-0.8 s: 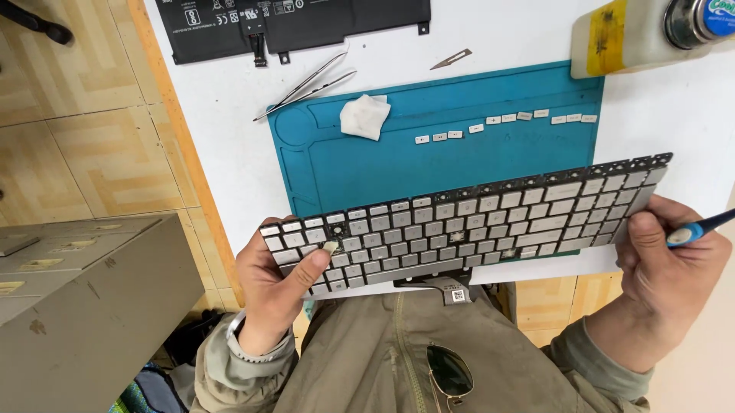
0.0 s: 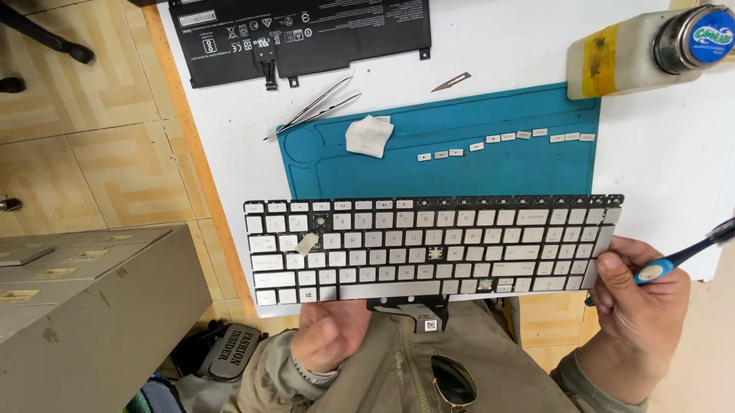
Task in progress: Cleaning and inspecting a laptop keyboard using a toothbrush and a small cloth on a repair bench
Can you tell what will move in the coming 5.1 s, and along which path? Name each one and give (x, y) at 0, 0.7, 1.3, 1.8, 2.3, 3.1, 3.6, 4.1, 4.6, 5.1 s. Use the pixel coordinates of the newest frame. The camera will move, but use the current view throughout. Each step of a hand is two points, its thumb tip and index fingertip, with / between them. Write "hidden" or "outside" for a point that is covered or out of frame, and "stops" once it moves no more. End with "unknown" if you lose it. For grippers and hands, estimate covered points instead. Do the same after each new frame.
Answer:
silver laptop keyboard: (431, 248) (415, 262) (415, 268) (423, 263) (427, 265) (428, 269) (428, 273) (432, 280) (436, 279) (439, 281)
blue and white toothbrush: (664, 266) (583, 269) (476, 224) (483, 204) (482, 193) (504, 179) (514, 189) (494, 181) (471, 188) (430, 194)
left hand: (331, 330)/(327, 349) (341, 274)/(384, 260) (345, 285)/(380, 261) (353, 284)/(385, 256) (360, 284)/(390, 259) (360, 288)/(384, 261) (359, 291)/(377, 257) (362, 292)/(394, 265) (368, 292)/(396, 268) (375, 296)/(412, 284)
right hand: (605, 259)/(612, 242) (592, 275)/(589, 249) (477, 219)/(490, 213) (489, 205)/(496, 201) (483, 197)/(492, 192) (494, 185)/(504, 190) (503, 193)/(510, 197) (483, 189)/(492, 194) (461, 190)/(466, 191) (427, 189)/(443, 188)

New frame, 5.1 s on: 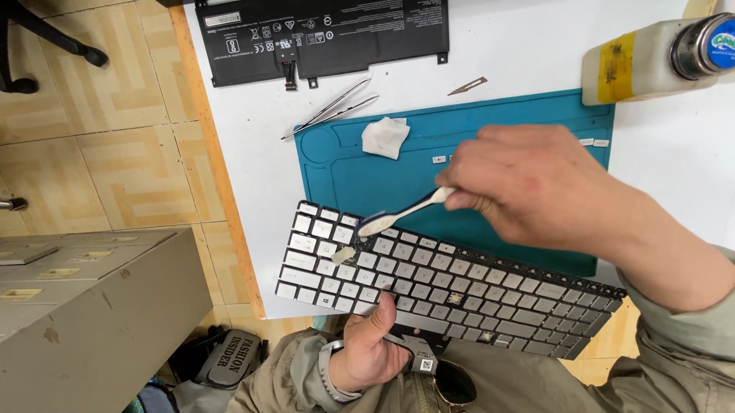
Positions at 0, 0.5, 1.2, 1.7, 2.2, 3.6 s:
silver laptop keyboard: (450, 283) (455, 287) (454, 289) (445, 290) (454, 300) (484, 228)
blue and white toothbrush: (448, 193) (404, 186) (426, 187) (520, 213) (454, 191) (682, 239)
left hand: (387, 297)/(423, 286) (394, 301)/(430, 300) (391, 301)/(428, 299) (378, 301)/(418, 297) (388, 310)/(423, 299) (343, 293)/(341, 262)
right hand: (445, 187)/(460, 187) (406, 174)/(421, 180) (430, 170)/(454, 186) (522, 202)/(536, 210) (458, 176)/(478, 190) (634, 232)/(641, 248)

